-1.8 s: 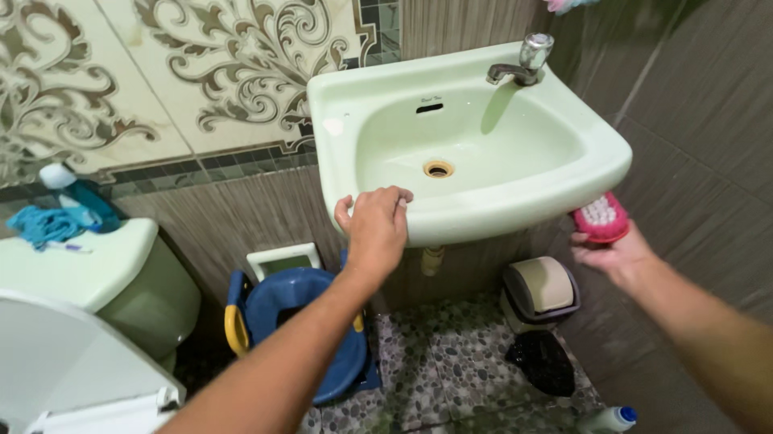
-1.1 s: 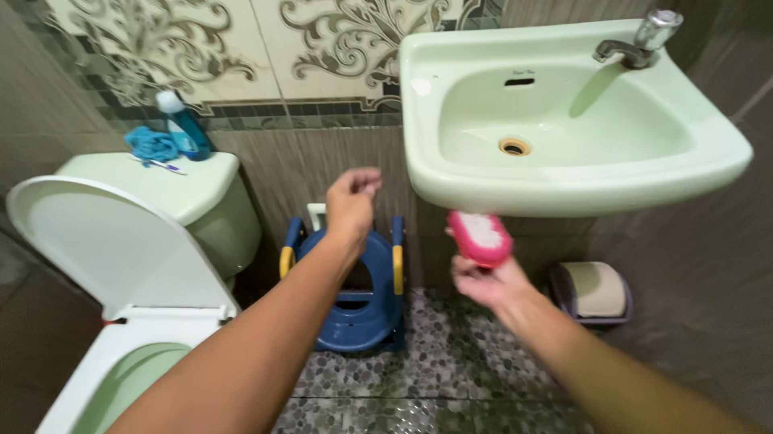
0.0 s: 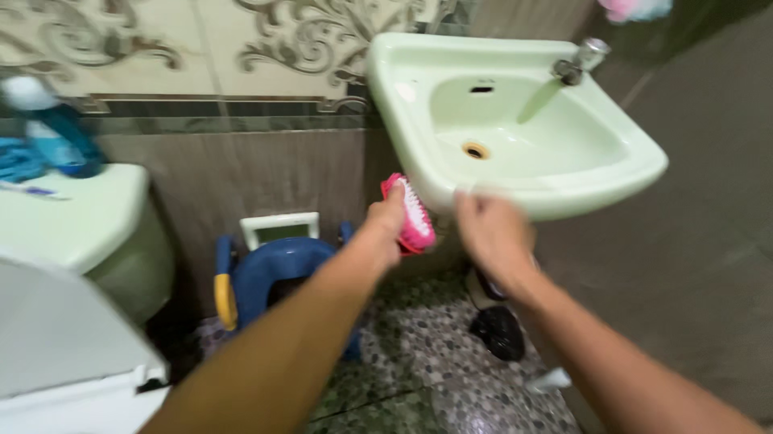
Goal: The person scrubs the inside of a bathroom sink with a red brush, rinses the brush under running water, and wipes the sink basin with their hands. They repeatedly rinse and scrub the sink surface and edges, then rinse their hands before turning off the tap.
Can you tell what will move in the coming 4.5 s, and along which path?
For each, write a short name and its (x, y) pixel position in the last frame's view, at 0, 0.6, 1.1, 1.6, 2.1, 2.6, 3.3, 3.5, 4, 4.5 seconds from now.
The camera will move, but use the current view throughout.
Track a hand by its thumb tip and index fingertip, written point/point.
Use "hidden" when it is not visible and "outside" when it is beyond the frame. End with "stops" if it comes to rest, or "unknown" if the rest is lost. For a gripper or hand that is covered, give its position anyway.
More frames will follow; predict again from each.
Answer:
red scrub brush: (411, 215) (410, 193) (401, 160) (412, 196) (483, 255) (625, 241) (617, 192) (619, 188) (595, 121) (582, 104)
left hand: (401, 185)/(412, 203) (389, 156)/(414, 162) (383, 118)/(407, 131) (387, 143)/(409, 157) (453, 226)/(480, 228) (614, 210)/(613, 229) (665, 142)/(648, 138) (660, 131)/(638, 126) (680, 129)/(656, 120) (667, 131)/(648, 121)
right hand: (456, 196)/(466, 221) (494, 164)/(490, 159) (496, 158)/(492, 153) (484, 160)/(480, 157) (503, 155)/(502, 149) (680, 210)/(651, 213) (630, 153)/(609, 154) (633, 142)/(611, 152) (611, 97)/(593, 101) (602, 80)/(590, 83)

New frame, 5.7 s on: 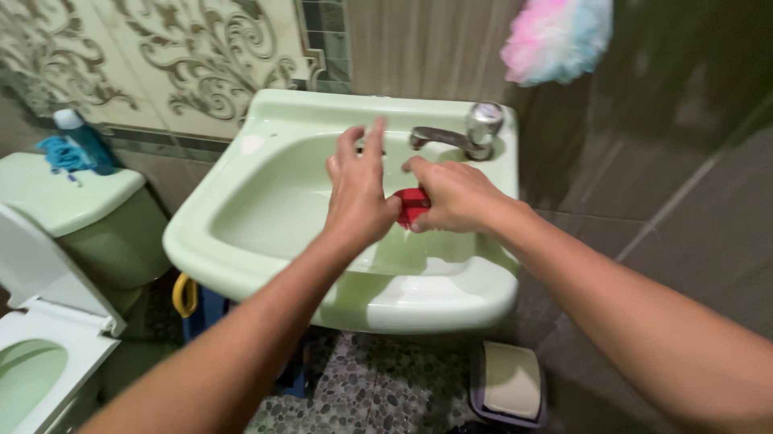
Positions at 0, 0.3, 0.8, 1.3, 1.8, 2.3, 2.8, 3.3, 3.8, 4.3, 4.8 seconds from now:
red scrub brush: (411, 206) (381, 238) (365, 228) (354, 165) (160, 121) (133, 244) (203, 260) (218, 255) (222, 249) (114, 208) (82, 191)
left hand: (398, 202)/(385, 141) (375, 214)/(379, 200) (367, 225)/(363, 209) (358, 173)/(351, 166) (170, 129)/(171, 118) (137, 236)/(135, 234) (222, 253)/(219, 252) (245, 251)/(245, 247) (240, 241)/(237, 240) (136, 215)/(126, 210) (79, 215)/(79, 218)
right hand: (414, 223)/(413, 178) (400, 180)/(387, 162) (455, 86)/(461, 118) (418, 180)/(420, 180) (401, 166)/(412, 166) (363, 189)/(362, 188) (287, 166)/(286, 158) (204, 200)/(196, 190) (216, 193)/(216, 188) (208, 209)/(208, 209) (181, 198)/(177, 196)

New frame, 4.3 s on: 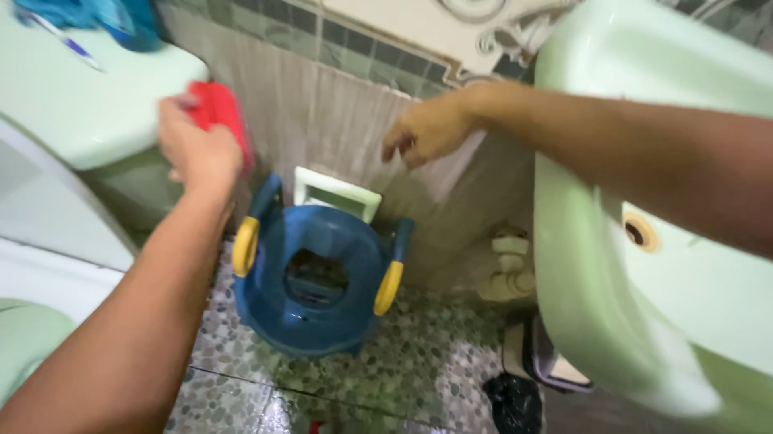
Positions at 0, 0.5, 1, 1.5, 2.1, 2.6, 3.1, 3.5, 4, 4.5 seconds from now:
red scrub brush: (221, 122) (97, 49) (146, 53) stops
left hand: (209, 125)/(189, 109) (65, 88)/(60, 93) (595, 88)/(600, 74) (702, 199)/(707, 205) (662, 131)/(660, 81) (587, 143)/(581, 85) (745, 142)/(737, 160) (716, 142)/(756, 159) outside (767, 215)/(772, 224)
right hand: (407, 168)/(384, 160) (419, 158)/(390, 144) (705, 182)/(703, 196) outside outside (691, 169)/(673, 188) outside/(726, 141) outside outside/(734, 200) outside

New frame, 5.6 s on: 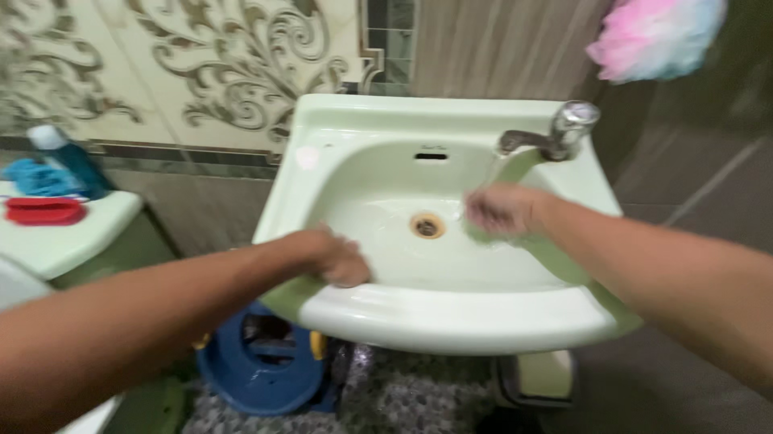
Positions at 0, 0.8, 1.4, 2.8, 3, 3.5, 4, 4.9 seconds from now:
left hand: (390, 283)/(383, 271) (391, 285)/(388, 276) (445, 233)/(408, 199) (492, 160)/(500, 159) (496, 159)/(507, 161) (554, 66)/(554, 89) (476, 172)/(481, 143) (593, 204)/(554, 178)
right hand: (470, 201)/(480, 210) (395, 275)/(400, 271) (469, 165)/(467, 176) (492, 163)/(491, 170) (499, 132)/(516, 142) (560, 79)/(548, 111) (512, 172)/(527, 174) (590, 218)/(586, 180)

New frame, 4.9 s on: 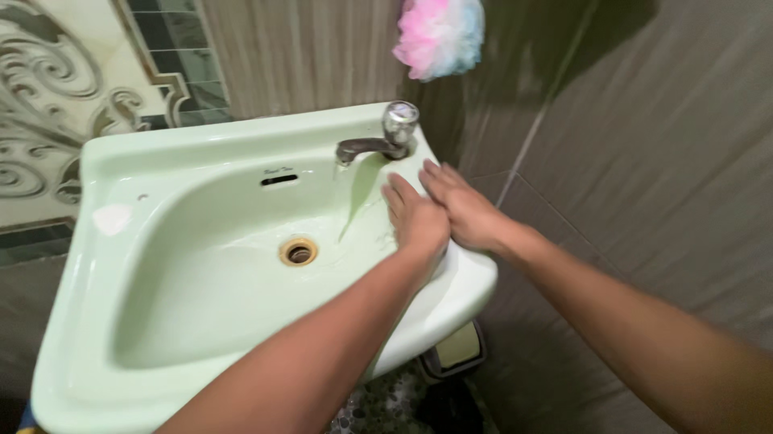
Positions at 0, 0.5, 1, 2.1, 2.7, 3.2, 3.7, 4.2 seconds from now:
chrome tap knob: (400, 121) (400, 121) (400, 121) (400, 121) (400, 121) (412, 109) hidden hidden
left hand: (434, 197)/(398, 179) (290, 313)/(288, 332) (212, 327)/(210, 335) (138, 264)/(83, 234) (342, 294)/(329, 300) (209, 300)/(225, 280) outside unknown
right hand: (434, 211)/(422, 176) (380, 278)/(388, 261) (320, 230)/(323, 236) (150, 238)/(157, 199) (331, 170)/(346, 150) (374, 126)/(391, 122) outside outside

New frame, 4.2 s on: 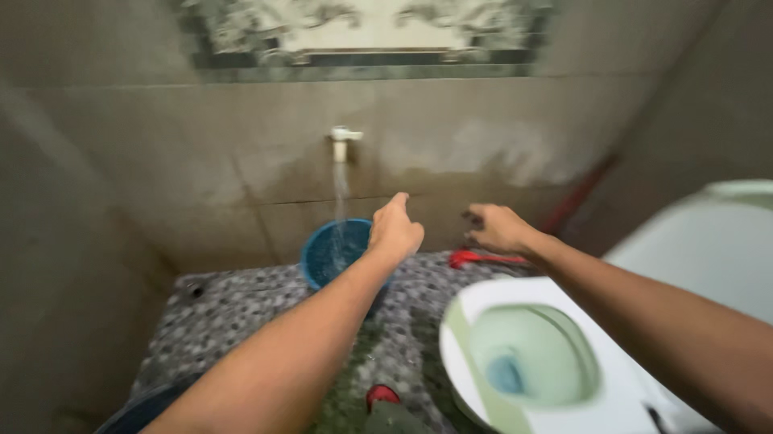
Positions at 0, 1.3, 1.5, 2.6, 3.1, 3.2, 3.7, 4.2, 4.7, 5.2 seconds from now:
left hand: (411, 228)/(403, 199) (393, 206)/(394, 186) (458, 219)/(459, 203) unknown
right hand: (472, 237)/(472, 214) (415, 222)/(410, 222) (459, 232)/(451, 230) unknown

